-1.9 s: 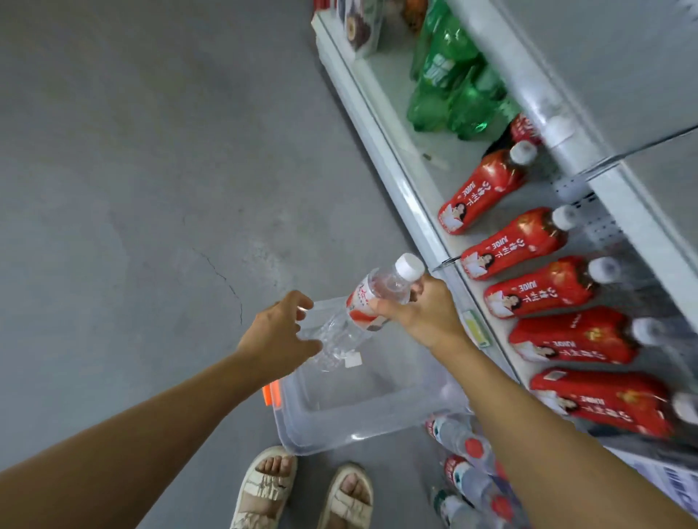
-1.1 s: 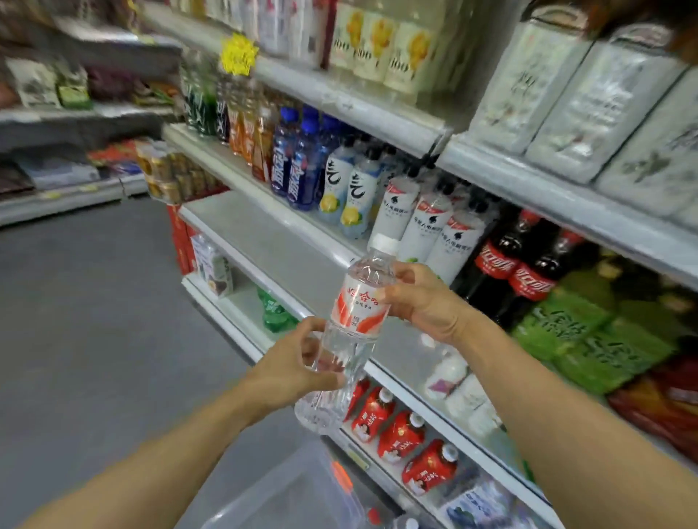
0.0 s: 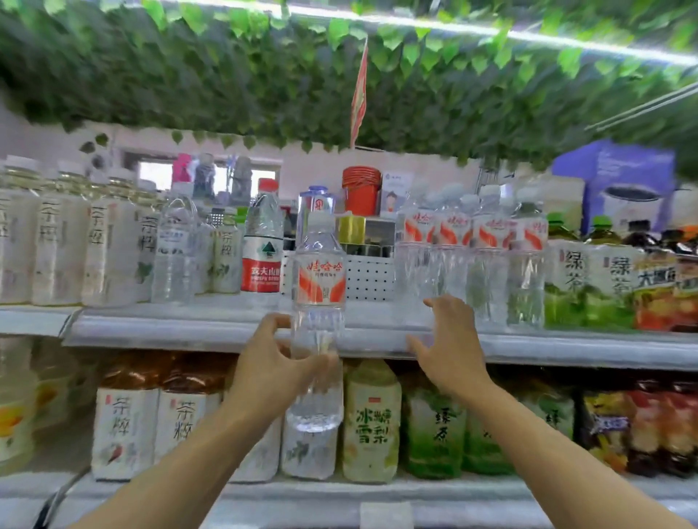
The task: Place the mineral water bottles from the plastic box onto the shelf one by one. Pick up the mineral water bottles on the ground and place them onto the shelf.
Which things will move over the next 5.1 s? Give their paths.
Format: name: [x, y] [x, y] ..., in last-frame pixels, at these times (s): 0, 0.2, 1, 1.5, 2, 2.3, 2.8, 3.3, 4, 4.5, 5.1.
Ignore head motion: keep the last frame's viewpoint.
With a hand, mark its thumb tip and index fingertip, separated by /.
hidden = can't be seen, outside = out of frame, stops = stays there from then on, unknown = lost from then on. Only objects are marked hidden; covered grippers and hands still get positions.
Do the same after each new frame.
clear Wahaha water bottle with white cap: [318, 322] [349, 294] [374, 238] [375, 252] [386, 254] [388, 254] [390, 255] [389, 257] [381, 257] hidden hidden
left hand: [339, 357]/[309, 326] [367, 327]/[333, 298] [393, 259]/[360, 243] [388, 280]/[360, 258] [398, 289]/[379, 269] [398, 293]/[385, 270] [395, 296]/[389, 274] [395, 295]/[389, 274] [390, 317]/[384, 284] outside/[379, 490] outside
right hand: [408, 330]/[424, 296] [404, 321]/[421, 287] [404, 325]/[419, 294] [402, 321]/[418, 294] [400, 313]/[419, 290] [399, 314]/[419, 290] [398, 314]/[418, 291] [400, 314]/[420, 291] [398, 360]/[421, 327] outside/[425, 502] outside

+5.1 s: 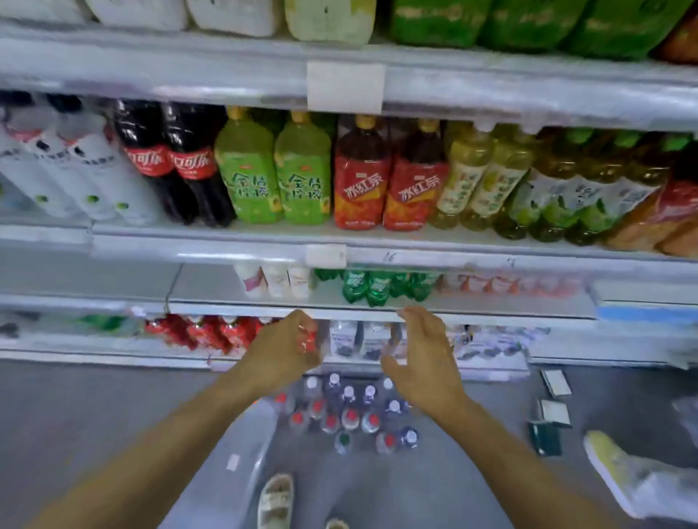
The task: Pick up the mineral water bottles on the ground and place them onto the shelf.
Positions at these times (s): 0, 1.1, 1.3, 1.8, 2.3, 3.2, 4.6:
clear Wahaha water bottle with white cap: [312, 389] [312, 389] [312, 389] [312, 389] [306, 388] [276, 341] hidden
left hand: [317, 359]/[317, 336] [277, 436]/[273, 416] [277, 424]/[274, 405] [289, 398]/[282, 386] [285, 393]/[282, 379] [273, 374]/[278, 327] unknown
right hand: [382, 349]/[399, 311] [323, 440]/[339, 410] [308, 421]/[322, 397] [305, 390]/[314, 373] [306, 382]/[314, 369] [280, 291]/[303, 289] unknown

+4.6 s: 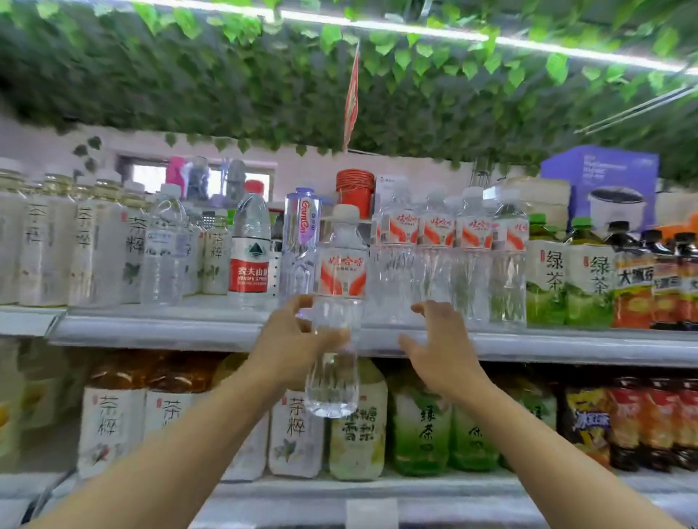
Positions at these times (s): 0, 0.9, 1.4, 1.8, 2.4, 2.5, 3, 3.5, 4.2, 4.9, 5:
clear Wahaha water bottle with white cap: [338, 311] [355, 250] [354, 251] [356, 254] [366, 256] [365, 256] [368, 258] [369, 256] [363, 252] hidden hidden
left hand: [350, 334]/[331, 304] [366, 262]/[344, 246] [359, 287]/[342, 262] [354, 284]/[329, 259] [366, 294]/[362, 275] [365, 295]/[364, 276] [367, 290]/[367, 278] [371, 293]/[371, 279] [359, 280]/[350, 257] outside outside
right hand: [399, 330]/[410, 298] [377, 327]/[393, 296] [377, 326]/[393, 294] [375, 328]/[390, 294] [373, 331]/[389, 293] [375, 329]/[389, 292] [375, 329]/[389, 294] [376, 328]/[391, 294] [379, 342]/[406, 304] outside outside

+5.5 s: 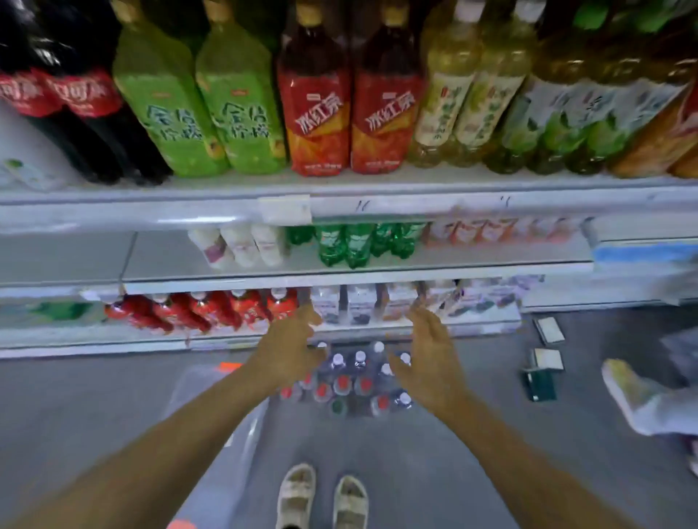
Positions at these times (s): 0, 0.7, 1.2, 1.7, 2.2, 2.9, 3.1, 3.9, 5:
clear Wahaha water bottle with white cap: [376, 353] [376, 353] [376, 353] [378, 349] [410, 332] [486, 206] [540, 63] hidden hidden
left hand: [338, 351]/[324, 326] [343, 374]/[340, 355] [353, 358]/[351, 339] [355, 351]/[354, 333] [384, 343]/[387, 314] [468, 265]/[461, 196] [498, 194]/[472, 86] unknown
right hand: [389, 351]/[404, 324] [376, 374]/[389, 357] [375, 351]/[383, 340] [383, 345]/[393, 336] [426, 308]/[439, 308] [566, 52]/[564, 97] outside unknown

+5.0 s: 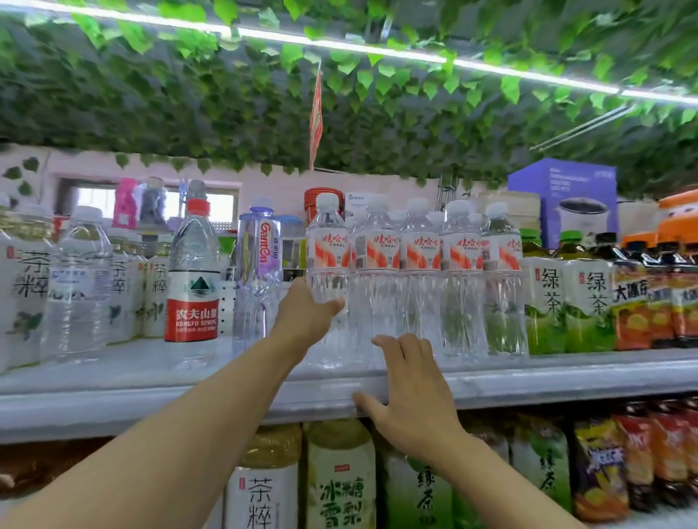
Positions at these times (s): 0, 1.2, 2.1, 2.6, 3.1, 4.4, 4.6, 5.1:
clear Wahaha water bottle with white cap: [329, 279] [318, 282] [315, 280] [315, 280] [315, 280] [318, 280] [318, 280] [325, 282]
blue-tinted Ganten water bottle: [257, 278] [257, 278] [258, 281] [242, 280] [206, 282] [205, 270] stops
red-capped Nongfu Spring water bottle: [193, 284] [193, 284] [195, 280] [161, 282] [125, 281] stops
left hand: [343, 296]/[320, 283] [321, 323]/[294, 304] [218, 330]/[162, 294] [183, 331]/[136, 299] [151, 332]/[94, 293] [324, 325]/[309, 315] [325, 324]/[309, 313] [330, 322]/[315, 310]
right hand: [350, 383]/[367, 326] [350, 386]/[363, 332] [239, 334]/[288, 286] [214, 332]/[258, 294] [178, 331]/[231, 294] [331, 378]/[343, 368] stops

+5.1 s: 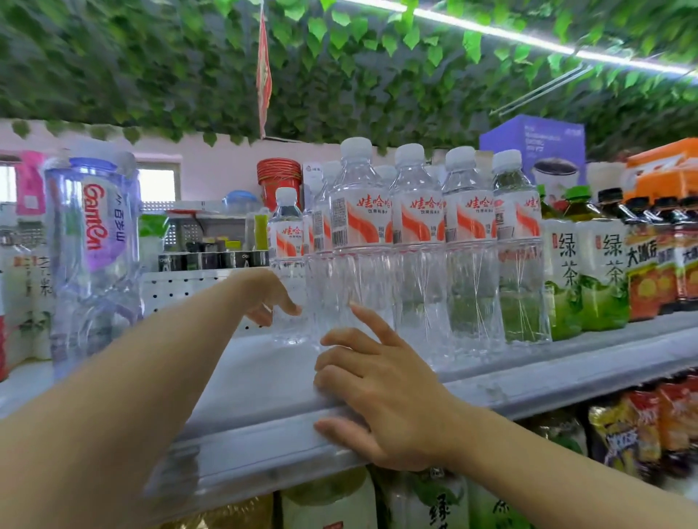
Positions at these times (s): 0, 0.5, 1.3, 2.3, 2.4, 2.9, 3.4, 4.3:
blue-tinted Ganten water bottle: [95, 262] [95, 262] [95, 262] [95, 262] [95, 262] [95, 262] [99, 281] [282, 267]
left hand: [300, 316]/[279, 301] [304, 322]/[301, 302] [302, 315]/[302, 294] [293, 323]/[287, 294] [290, 321]/[282, 291] [140, 370]/[115, 311] [133, 348]/[72, 299] [304, 339]/[284, 308]
right hand: [313, 410]/[328, 392] [312, 409]/[331, 388] [313, 409]/[332, 389] [316, 410]/[334, 391] [316, 411]/[334, 389] [265, 422]/[281, 379] [287, 424]/[302, 366] [341, 418]/[347, 338]

